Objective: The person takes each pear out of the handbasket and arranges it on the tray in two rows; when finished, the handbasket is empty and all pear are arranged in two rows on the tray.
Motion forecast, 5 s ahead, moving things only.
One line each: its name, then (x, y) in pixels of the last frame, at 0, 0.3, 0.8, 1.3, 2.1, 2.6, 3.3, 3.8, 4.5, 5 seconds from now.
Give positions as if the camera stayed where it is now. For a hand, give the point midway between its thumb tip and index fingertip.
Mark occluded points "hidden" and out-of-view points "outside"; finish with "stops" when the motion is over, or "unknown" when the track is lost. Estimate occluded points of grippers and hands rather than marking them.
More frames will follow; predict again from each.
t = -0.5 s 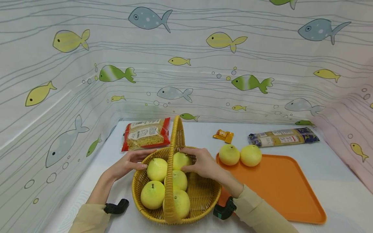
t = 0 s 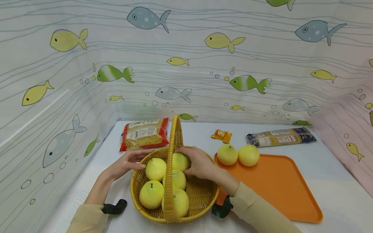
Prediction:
yellow-green pear: (180, 162) (180, 161) (180, 162) (182, 159) (189, 159) (190, 159) (192, 158) (196, 153) (203, 149) (209, 144)
right hand: (174, 163) (174, 164) (175, 163) (177, 160) (184, 160) (185, 159) (187, 159) (191, 153) (198, 149) (204, 144)

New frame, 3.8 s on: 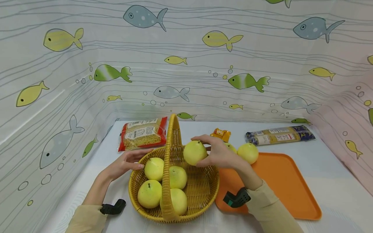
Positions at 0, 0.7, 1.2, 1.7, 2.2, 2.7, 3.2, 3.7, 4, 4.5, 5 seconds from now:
yellow-green pear: (195, 153) (201, 148) (207, 144) (215, 138) (223, 135) (232, 135) (246, 141) (258, 141) (261, 140) (266, 142) (271, 145)
right hand: (190, 153) (196, 148) (203, 143) (212, 137) (220, 133) (229, 134) (243, 140) (255, 139) (259, 139) (265, 140) (266, 143)

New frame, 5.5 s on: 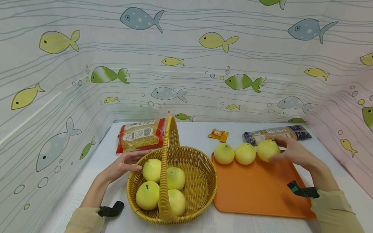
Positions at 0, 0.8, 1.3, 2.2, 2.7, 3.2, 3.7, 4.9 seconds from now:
right hand: (264, 149) (262, 155) (263, 154) (261, 154) (260, 154) (259, 154) (259, 153) (264, 139)

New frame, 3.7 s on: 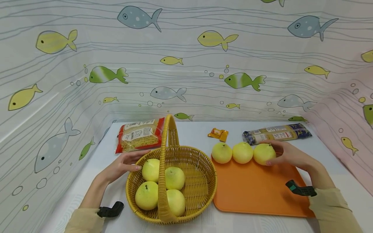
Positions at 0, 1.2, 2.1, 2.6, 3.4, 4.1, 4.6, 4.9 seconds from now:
right hand: (259, 153) (264, 138) (252, 138) (243, 142) (223, 152) (192, 161) (174, 169) (171, 172)

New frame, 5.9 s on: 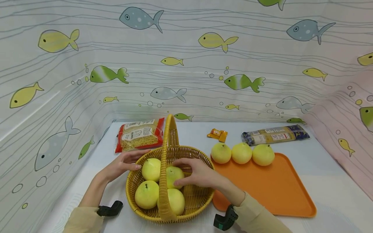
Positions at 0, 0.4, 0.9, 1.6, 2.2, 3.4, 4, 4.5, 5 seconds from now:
yellow-green pear: (174, 177) (174, 177) (174, 177) (175, 177) (176, 176) (180, 173) (180, 172) (180, 172) (184, 168)
right hand: (169, 175) (169, 176) (169, 177) (169, 177) (170, 176) (174, 172) (174, 171) (174, 172) (178, 166)

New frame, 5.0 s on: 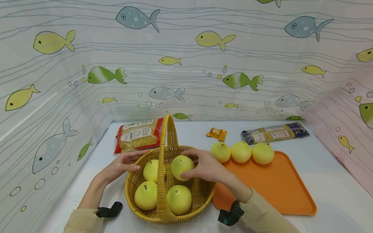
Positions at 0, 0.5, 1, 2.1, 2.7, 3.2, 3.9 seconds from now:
yellow-green pear: (182, 168) (187, 161) (192, 156) (207, 144) (219, 137) (230, 132) (245, 133)
right hand: (177, 166) (183, 159) (188, 153) (203, 142) (217, 133) (228, 128) (244, 127)

